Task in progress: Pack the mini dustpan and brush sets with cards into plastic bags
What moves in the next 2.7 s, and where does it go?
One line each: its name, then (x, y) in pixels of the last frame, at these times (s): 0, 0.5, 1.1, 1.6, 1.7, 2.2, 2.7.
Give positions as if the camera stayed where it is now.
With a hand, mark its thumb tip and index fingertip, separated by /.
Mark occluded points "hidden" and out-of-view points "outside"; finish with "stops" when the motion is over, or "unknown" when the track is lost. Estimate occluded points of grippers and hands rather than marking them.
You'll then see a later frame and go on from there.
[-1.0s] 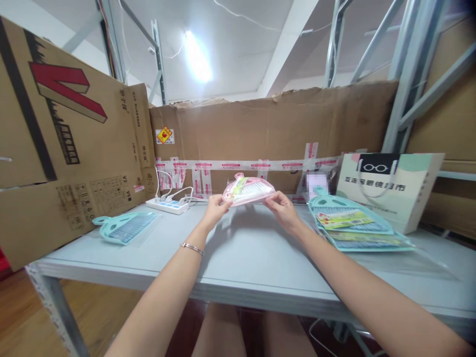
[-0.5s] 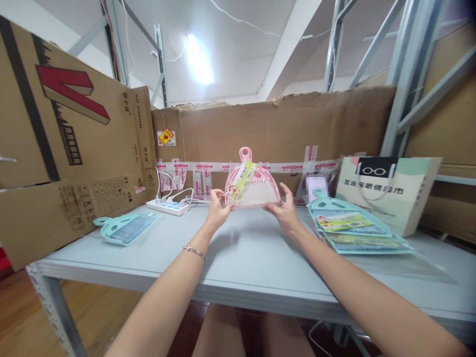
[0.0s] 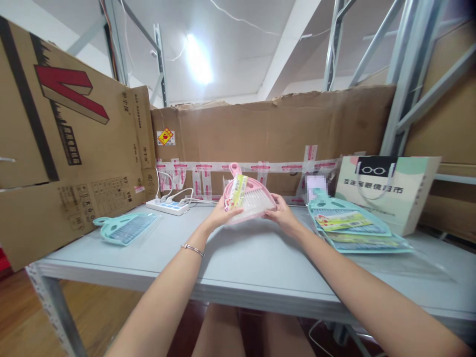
pink mini dustpan: (247, 196) (238, 197) (243, 204) (269, 192) (273, 185) (281, 180) (245, 198)
pink mini brush with white bristles: (248, 196) (240, 196) (245, 201) (268, 189) (272, 183) (279, 180) (246, 198)
green and yellow printed card: (237, 191) (230, 199) (252, 221) (269, 213) (271, 206) (276, 242) (276, 242)
clear plastic bag: (248, 199) (239, 201) (237, 207) (205, 208) (200, 208) (194, 212) (194, 212)
left hand: (240, 208)/(233, 197) (234, 198)/(230, 200) (216, 193)/(219, 199) unknown
right hand: (263, 211)/(268, 196) (253, 207)/(258, 207) (255, 213)/(254, 207) (280, 200)/(282, 200) (286, 197)/(287, 196) (282, 194)/(289, 192) (264, 192)/(266, 183)

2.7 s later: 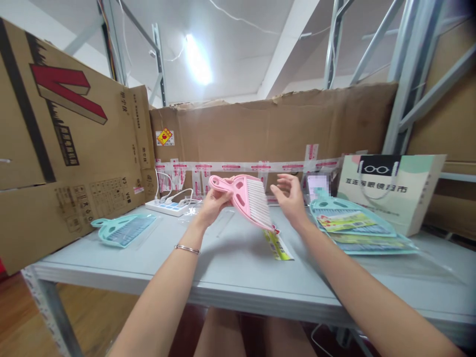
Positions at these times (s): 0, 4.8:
pink mini dustpan: (245, 198) (202, 214)
pink mini brush with white bristles: (246, 197) (231, 219)
teal dustpan and brush set: (345, 216) (276, 197)
clear plastic bag: (356, 222) (195, 198)
left hand: (234, 192)/(234, 183) (187, 191)/(171, 188)
right hand: (264, 191)/(266, 182) (289, 196)/(296, 200)

